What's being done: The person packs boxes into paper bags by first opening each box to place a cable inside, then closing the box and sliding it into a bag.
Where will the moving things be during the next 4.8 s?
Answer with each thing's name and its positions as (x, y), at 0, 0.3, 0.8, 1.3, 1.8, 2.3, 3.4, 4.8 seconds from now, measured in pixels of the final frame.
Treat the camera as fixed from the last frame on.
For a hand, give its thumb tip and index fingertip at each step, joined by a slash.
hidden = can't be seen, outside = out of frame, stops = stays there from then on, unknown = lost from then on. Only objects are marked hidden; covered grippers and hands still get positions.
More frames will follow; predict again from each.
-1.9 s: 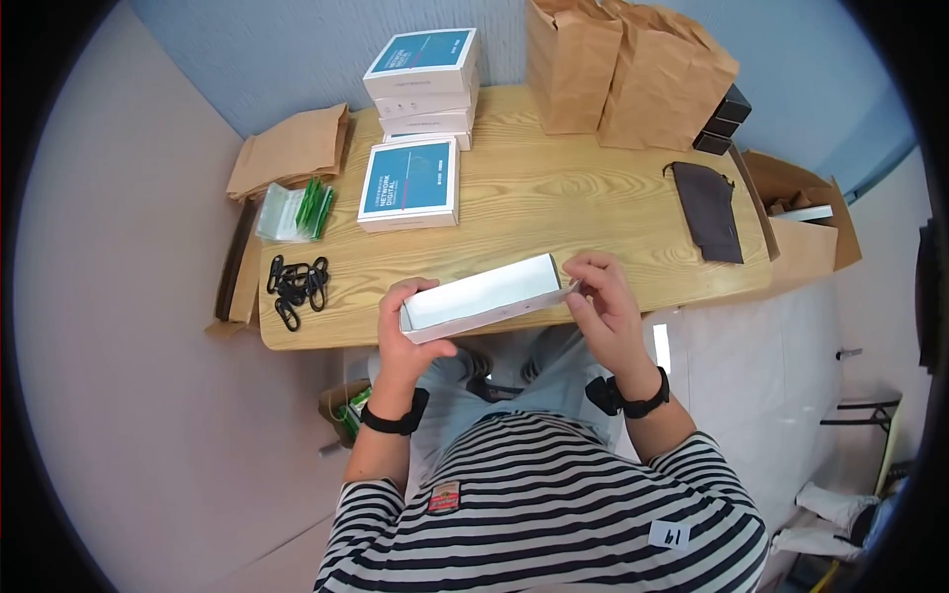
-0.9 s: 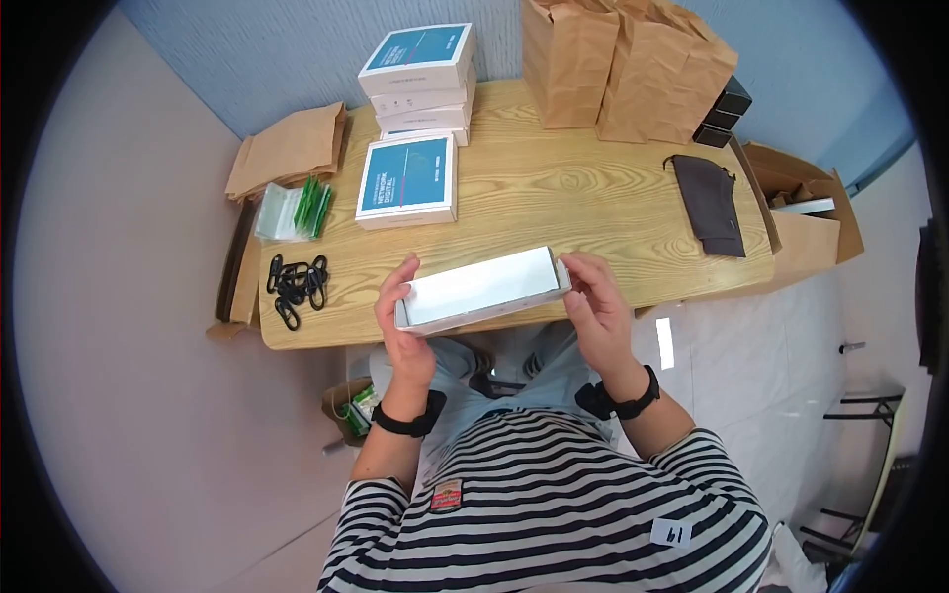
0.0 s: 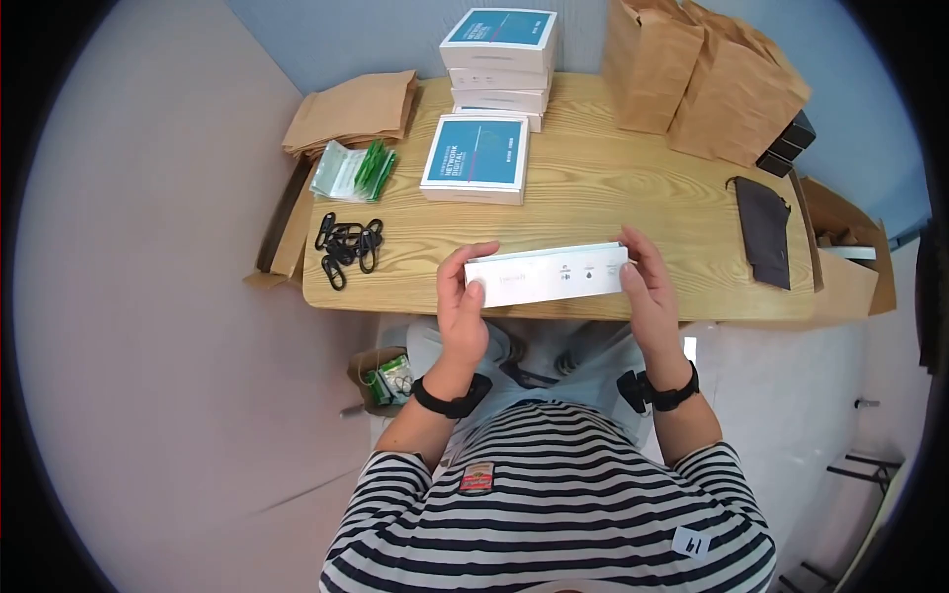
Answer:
white box with teal lid: (546, 276) (542, 269) (546, 249) (465, 145) (469, 142) (536, 148) (587, 148) (587, 148)
white box with teal lid: (476, 157) (476, 157) (476, 157) (476, 157) (476, 199) (542, 208) (589, 206) (589, 206)
white box with teal lid: (500, 36) (500, 36) (500, 36) (500, 36) (500, 36) (500, 36) (502, 33) (489, 276)
left hand: (475, 286)/(473, 247) (477, 274)/(475, 238) (502, 286)/(480, 240) (413, 156)/(421, 162) (423, 152)/(417, 152) (497, 160)/(490, 155) (448, 36)/(435, 64) (443, 320)/(428, 298)
right hand: (626, 264)/(615, 239) (603, 267)/(602, 232) (586, 282)/(598, 239) (587, 283)/(592, 252) (582, 284)/(586, 262) (580, 284)/(584, 264) (607, 262)/(609, 254) (541, 296)/(546, 289)

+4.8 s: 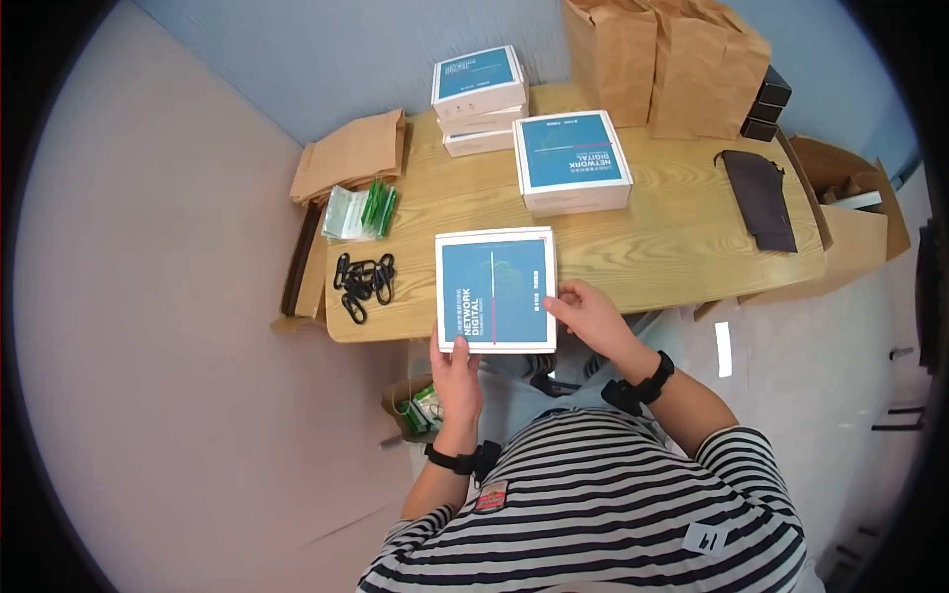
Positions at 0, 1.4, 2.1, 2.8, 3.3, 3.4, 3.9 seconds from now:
white box with teal lid: (497, 291) (506, 268) (489, 269) (493, 261) (500, 257) stops
coiled black cable: hidden hidden hidden hidden hidden (375, 292) (462, 270)
left hand: (457, 337)/(442, 319) (505, 332)/(454, 306) (460, 307)/(422, 294) (409, 263)/(425, 267) (388, 292)/(366, 282) (384, 295)/(367, 286) (441, 276)/(439, 267)
right hand: (545, 301)/(551, 295) (559, 263)/(535, 267) (535, 344)/(529, 316) (532, 347)/(523, 317) (591, 261)/(597, 241) (590, 262)/(598, 242) (583, 267)/(592, 246)

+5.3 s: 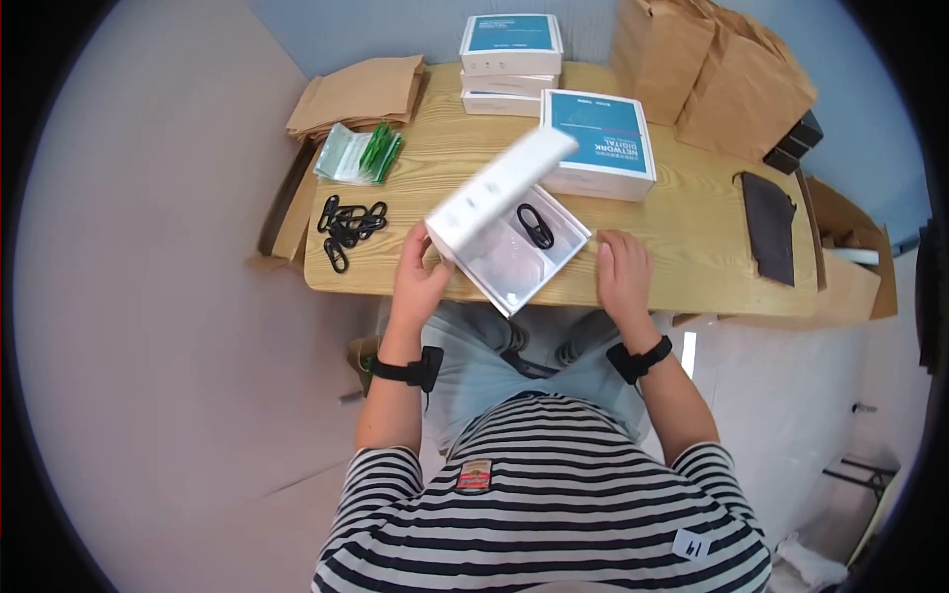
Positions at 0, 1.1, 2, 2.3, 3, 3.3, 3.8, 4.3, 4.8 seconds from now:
white box with teal lid: (509, 230) (470, 246) (476, 248) (479, 250) (479, 255) (479, 253) (497, 277) (494, 270) (481, 284)
coiled black cable: (535, 225) (525, 252) hidden hidden hidden hidden hidden hidden hidden
left hand: (443, 256)/(435, 219) (391, 246)/(403, 235) (429, 283)/(410, 248) (397, 278)/(404, 244) (457, 335)/(416, 285) (446, 314)/(423, 281) (489, 338)/(475, 308) (451, 315)/(441, 279) (428, 307)/(429, 258)
right hand: (604, 248)/(606, 233) (564, 217)/(535, 205) (571, 229)/(547, 217) (563, 250)/(547, 227) (557, 321)/(567, 270) (555, 319)/(561, 274) (563, 299)/(581, 271) (580, 296)/(615, 243) (568, 330)/(605, 273)

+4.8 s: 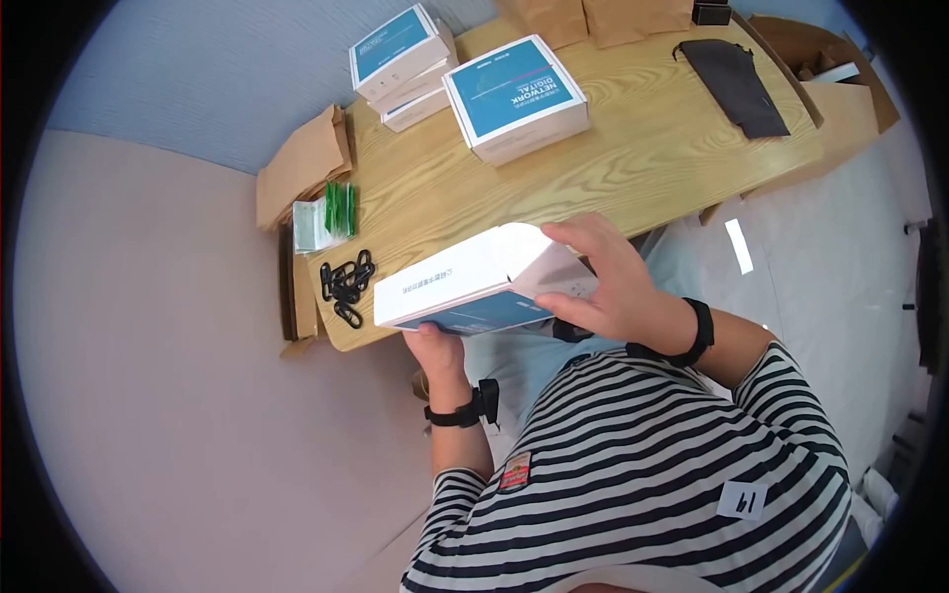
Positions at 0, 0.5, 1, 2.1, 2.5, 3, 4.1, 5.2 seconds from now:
white box with teal lid: (477, 282) (478, 300) (464, 319) (444, 352) (445, 351) (445, 346) (444, 333) (457, 338)
left hand: (423, 331)/(414, 283) (428, 344)/(421, 289) (371, 342)/(389, 287) (372, 342)/(366, 305) (370, 341)/(368, 304) (371, 336)/(369, 303) (359, 373)/(392, 294) (371, 367)/(406, 291)
right hand: (542, 301)/(543, 231) (548, 292)/(547, 251) (558, 288)/(550, 271) (558, 366)/(552, 348) (560, 363)/(555, 346) (560, 354)/(557, 339) (506, 382)/(492, 367) (507, 365)/(481, 309)

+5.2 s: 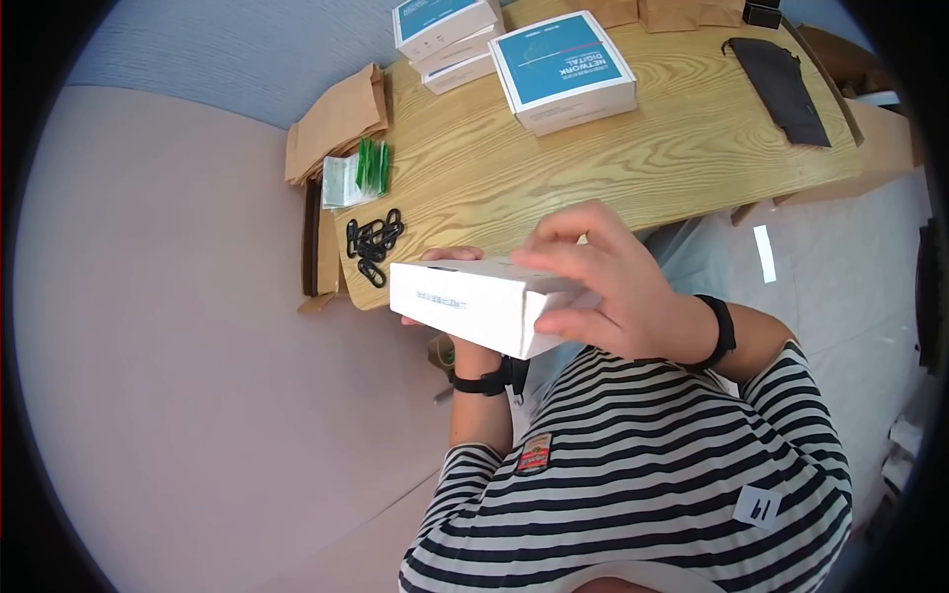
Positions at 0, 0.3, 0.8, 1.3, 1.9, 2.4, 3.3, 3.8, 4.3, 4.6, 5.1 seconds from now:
white box with teal lid: (486, 302) (478, 297) (471, 268) (535, 207) (555, 203) (551, 194) (542, 178) (542, 177) (547, 181) stops
left hand: (392, 326)/(437, 251) (394, 314)/(443, 245) (387, 296)/(411, 238) (441, 266)/(421, 217) (534, 251)/(480, 211) (510, 239)/(466, 199) (492, 231)/(458, 203) (474, 233)/(457, 201) (471, 220)/(450, 186) (484, 209)/(463, 182) (531, 223)/(482, 187)
right hand: (540, 333)/(521, 269) (541, 347)/(509, 260) (581, 313)/(578, 208) (609, 242)/(606, 174) (643, 198)/(646, 144) (630, 192)/(630, 145) (626, 182)/(619, 130) (629, 157)/(613, 120) (624, 157)/(615, 117) (620, 161)/(610, 124) (605, 193)/(604, 129)

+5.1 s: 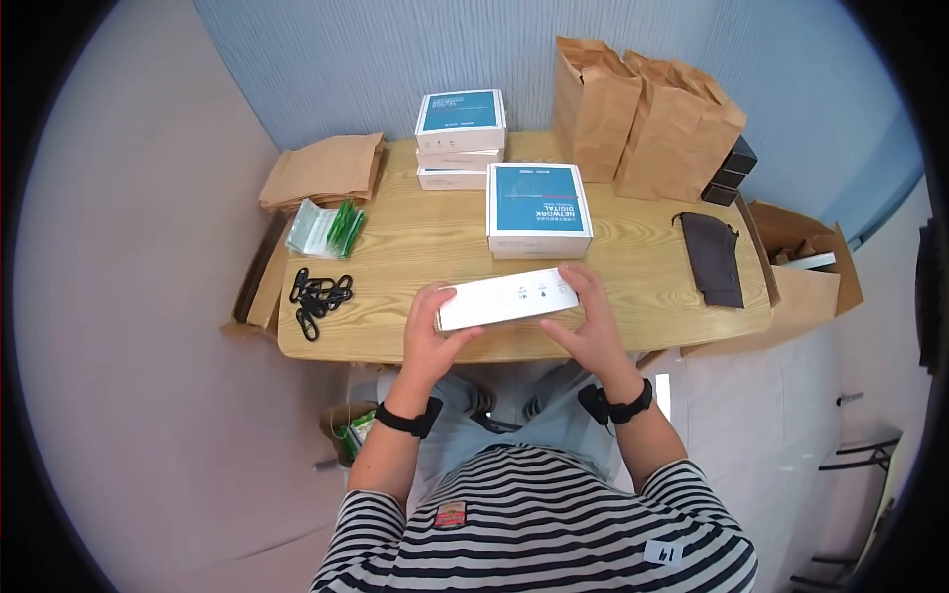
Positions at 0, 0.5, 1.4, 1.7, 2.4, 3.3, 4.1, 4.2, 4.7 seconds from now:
white box with teal lid: (507, 298) (501, 324) (584, 205) (554, 191) stops
left hand: (477, 329)/(451, 288) (464, 321)/(440, 286) (422, 306)/(415, 301) (422, 306)/(412, 294) (427, 309)/(422, 310) (431, 310)/(426, 310) (423, 310)/(419, 313) (423, 311)/(418, 313) (426, 304)/(419, 303)
right hand: (546, 321)/(562, 272) (537, 361)/(545, 309) (640, 245)/(623, 236) (609, 223)/(607, 213) (608, 291)/(610, 299) (606, 293)/(606, 299) (596, 294)/(602, 299) (595, 294)/(602, 299) (602, 282)/(608, 292)

